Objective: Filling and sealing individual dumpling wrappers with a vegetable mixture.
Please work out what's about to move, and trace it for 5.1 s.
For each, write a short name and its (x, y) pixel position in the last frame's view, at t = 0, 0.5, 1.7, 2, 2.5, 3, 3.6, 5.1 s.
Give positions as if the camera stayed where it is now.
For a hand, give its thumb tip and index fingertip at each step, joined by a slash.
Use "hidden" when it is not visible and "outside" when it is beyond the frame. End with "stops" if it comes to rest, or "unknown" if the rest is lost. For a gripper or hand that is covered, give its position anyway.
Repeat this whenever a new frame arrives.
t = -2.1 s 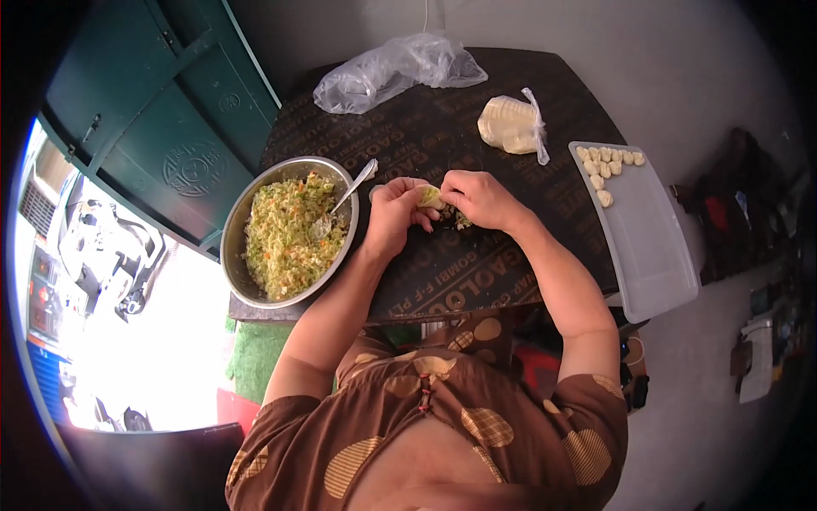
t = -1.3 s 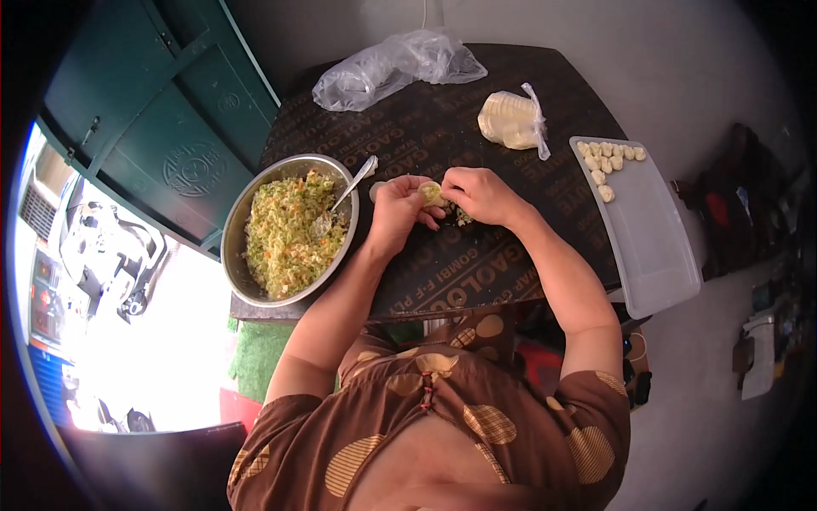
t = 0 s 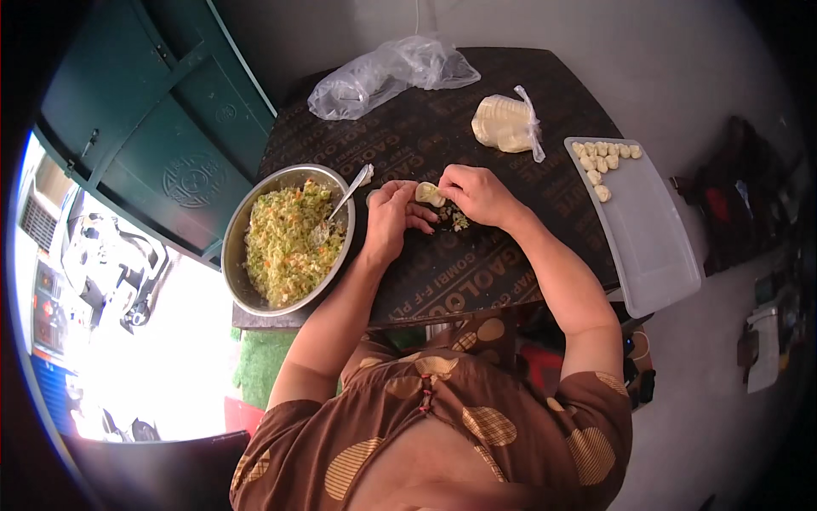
left hand: (410, 183)/(419, 187) (411, 188)/(420, 192) (421, 192)/(420, 189) (415, 192)/(421, 194) (424, 196)/(423, 189) (415, 189)/(421, 191) (422, 196)/(424, 199) (424, 197)/(423, 201)

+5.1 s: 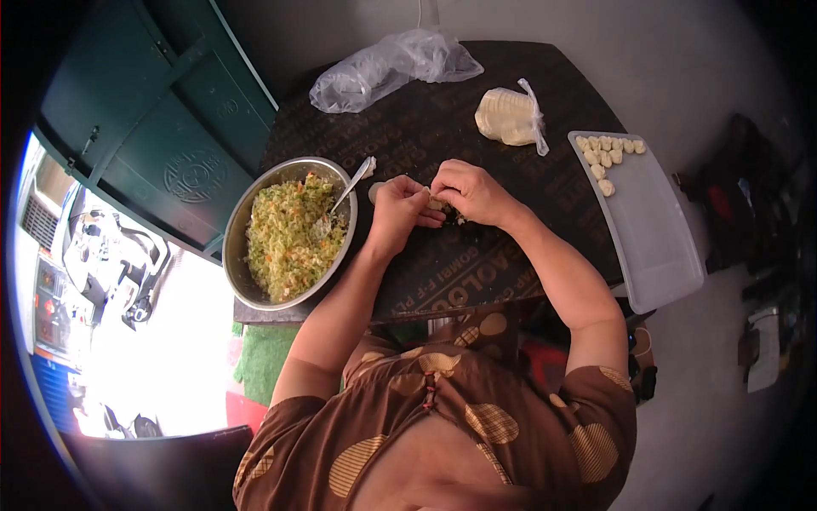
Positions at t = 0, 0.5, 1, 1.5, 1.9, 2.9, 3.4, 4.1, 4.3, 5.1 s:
pale vegetable-filled dumpling: (435, 202) (437, 200) (434, 190) (437, 195) (435, 191) stops
left hand: (426, 190)/(426, 194) (427, 193)/(428, 191) (430, 187)/(426, 184) (428, 192)/(430, 190) (427, 186)/(428, 182) (428, 179)/(435, 172) (426, 180)/(434, 175) (420, 179)/(436, 178) stops
right hand: (439, 193)/(440, 189) (439, 192)/(442, 188) (440, 185)/(443, 180) (440, 187)/(443, 183) (439, 185)/(445, 181) (443, 177)/(449, 175) (439, 181)/(439, 175) (438, 183)/(441, 180) stops

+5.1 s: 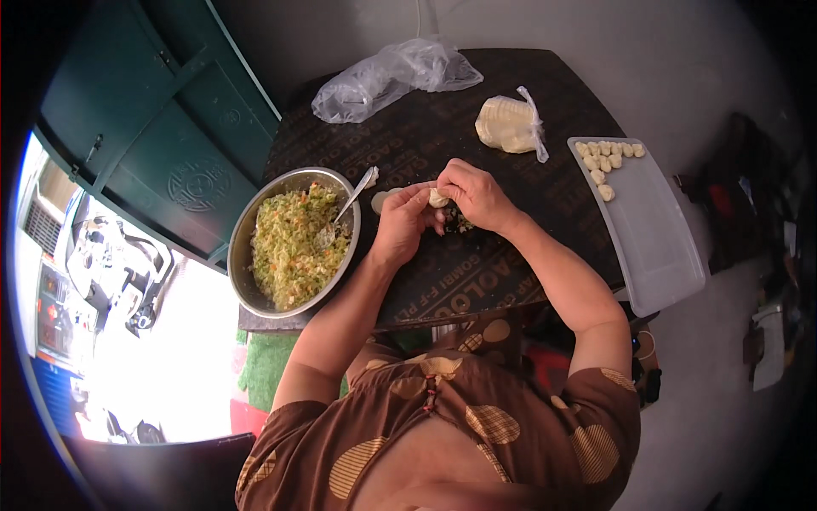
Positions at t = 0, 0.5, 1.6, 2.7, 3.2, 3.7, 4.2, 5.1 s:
left hand: (426, 189)/(443, 187) (426, 187)/(442, 186) (438, 194)/(444, 181) (425, 186)/(433, 183) (420, 189)/(438, 195) (427, 192)/(435, 191) (421, 191)/(435, 191) (416, 190)/(419, 182)

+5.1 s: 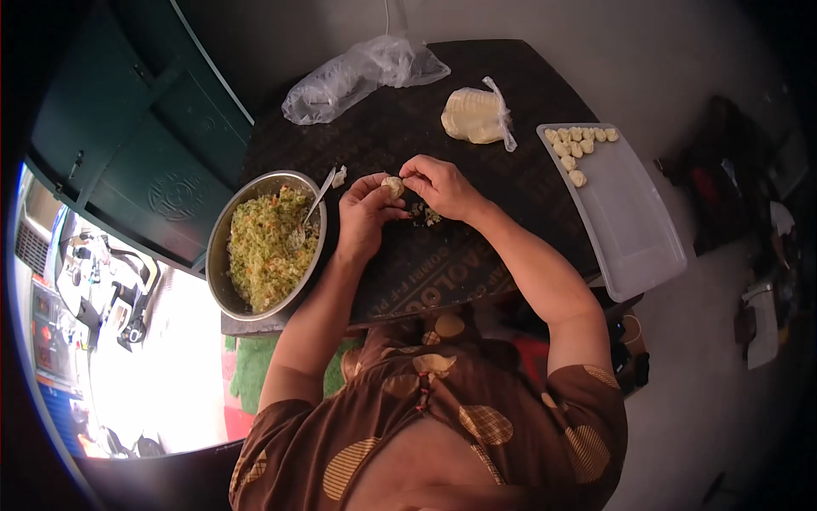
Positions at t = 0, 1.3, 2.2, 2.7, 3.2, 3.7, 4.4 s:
left hand: (384, 186)/(387, 178) (388, 184)/(386, 174) (401, 195)/(403, 181) (400, 189)/(400, 177) (392, 190)/(401, 187) (397, 191)/(405, 188) (401, 193)/(402, 182)

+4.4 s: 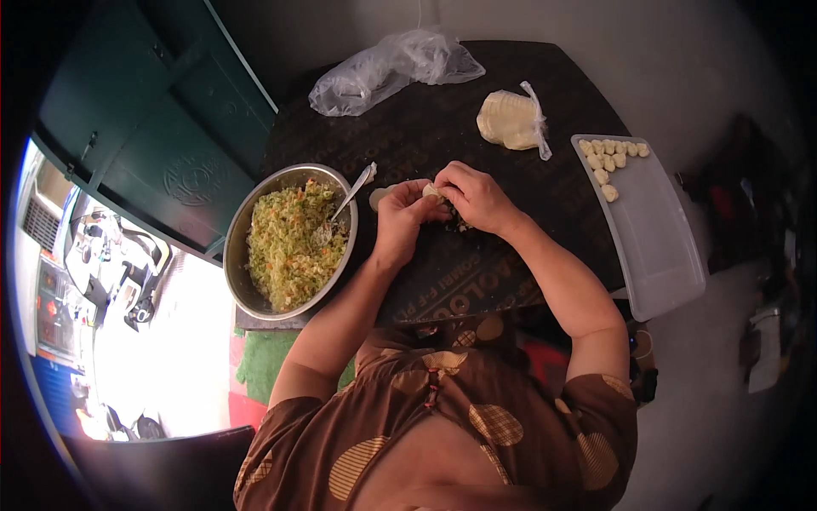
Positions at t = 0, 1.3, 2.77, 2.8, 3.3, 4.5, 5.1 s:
left hand: (432, 196)/(434, 185) (416, 187)/(428, 182) (424, 191)/(432, 187) (424, 192)/(432, 188) (422, 188)/(429, 183) (434, 195)/(441, 192) (425, 191)/(439, 183)

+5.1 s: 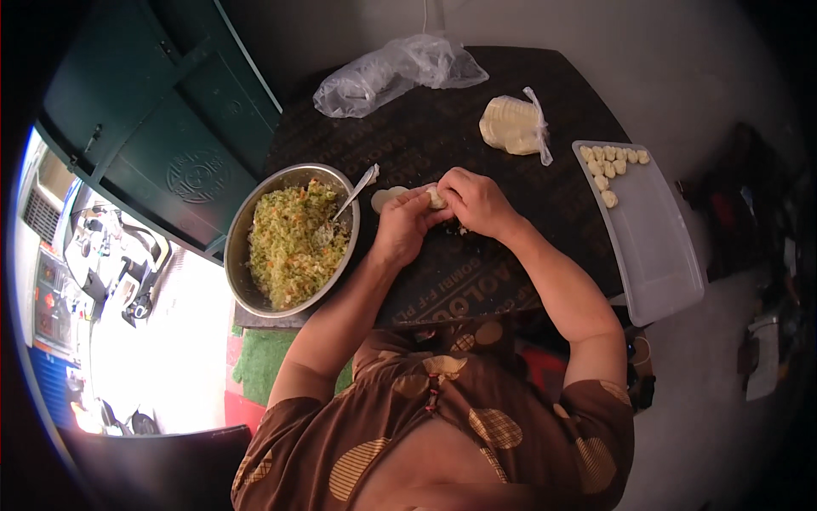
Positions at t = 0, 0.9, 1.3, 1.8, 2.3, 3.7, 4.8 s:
pale vegetable-filled dumpling: (437, 198) (437, 200) (441, 194) (438, 200) (433, 202) (446, 202) (552, 172)
right hand: (444, 190)/(445, 188) (445, 193)/(445, 190) (448, 188)/(449, 186) (448, 196)/(444, 193) (445, 202)/(441, 199) (452, 215)/(446, 184) (550, 179)/(551, 167)

